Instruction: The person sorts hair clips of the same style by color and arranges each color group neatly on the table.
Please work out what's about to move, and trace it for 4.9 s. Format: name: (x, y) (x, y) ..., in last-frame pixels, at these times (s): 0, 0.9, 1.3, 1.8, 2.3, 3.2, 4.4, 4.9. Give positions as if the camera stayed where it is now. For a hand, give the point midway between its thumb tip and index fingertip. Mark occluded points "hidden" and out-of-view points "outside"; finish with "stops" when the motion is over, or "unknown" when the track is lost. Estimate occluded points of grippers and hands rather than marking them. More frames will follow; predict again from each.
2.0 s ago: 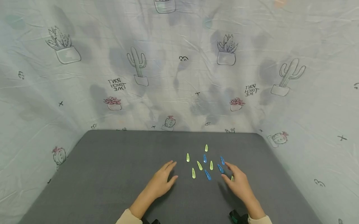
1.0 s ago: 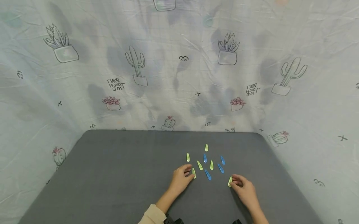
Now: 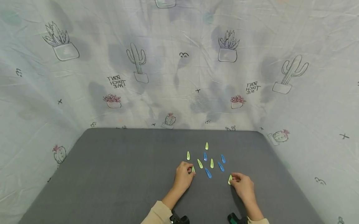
green snap hair clip: (193, 170) (192, 170) (191, 171) (185, 167) (171, 162) (155, 158) stops
left hand: (193, 171) (190, 170) (188, 171) (183, 168) (168, 162) (152, 158) stops

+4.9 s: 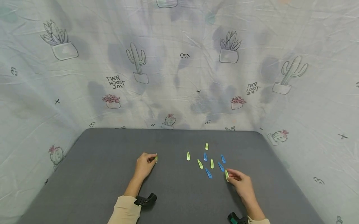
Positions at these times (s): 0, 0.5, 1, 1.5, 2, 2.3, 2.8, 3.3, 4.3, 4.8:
green snap hair clip: (227, 175) (207, 170) (185, 164) (167, 162) (160, 158) stops
right hand: (227, 175) (206, 170) (184, 164) (166, 162) (159, 157) (158, 158) (158, 158) (158, 157) (175, 159) (190, 160)

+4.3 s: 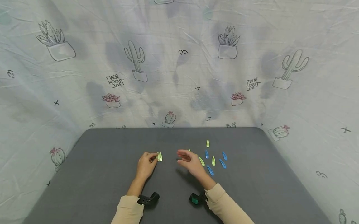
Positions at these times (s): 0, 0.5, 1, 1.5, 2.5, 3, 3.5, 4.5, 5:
green snap hair clip: (214, 161) (214, 161) hidden hidden (214, 160) (213, 159) (212, 158) (208, 157) (197, 161)
right hand: (176, 157) (191, 158) (206, 158) (212, 159) (213, 160) (212, 159) (211, 158) (207, 157) (196, 160)

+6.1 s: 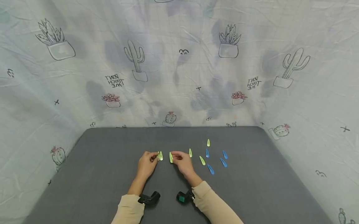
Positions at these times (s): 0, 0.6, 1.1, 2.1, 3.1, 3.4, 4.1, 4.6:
green snap hair clip: (171, 158) (165, 156) stops
right hand: (170, 158) (164, 155) (163, 155) (163, 156) (189, 157) (199, 159) stops

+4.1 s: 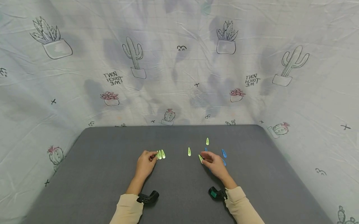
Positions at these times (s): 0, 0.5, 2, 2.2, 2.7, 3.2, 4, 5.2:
green snap hair clip: (201, 159) (200, 158) (198, 156) (196, 156) (186, 156) (174, 156) (166, 153) (165, 153)
right hand: (200, 158) (199, 158) (197, 156) (195, 155) (185, 156) (172, 156) (164, 152) (165, 152)

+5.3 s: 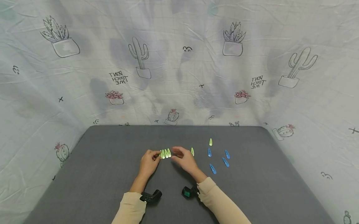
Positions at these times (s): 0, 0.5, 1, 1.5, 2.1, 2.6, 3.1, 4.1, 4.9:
green snap hair clip: (192, 152) (192, 152) (192, 152) (192, 152) (192, 151) (192, 151) (190, 150) (178, 152) (172, 152)
right hand: (170, 153) (178, 153) (189, 149) (191, 151) (191, 151) (191, 151) (189, 149) (176, 152) (171, 152)

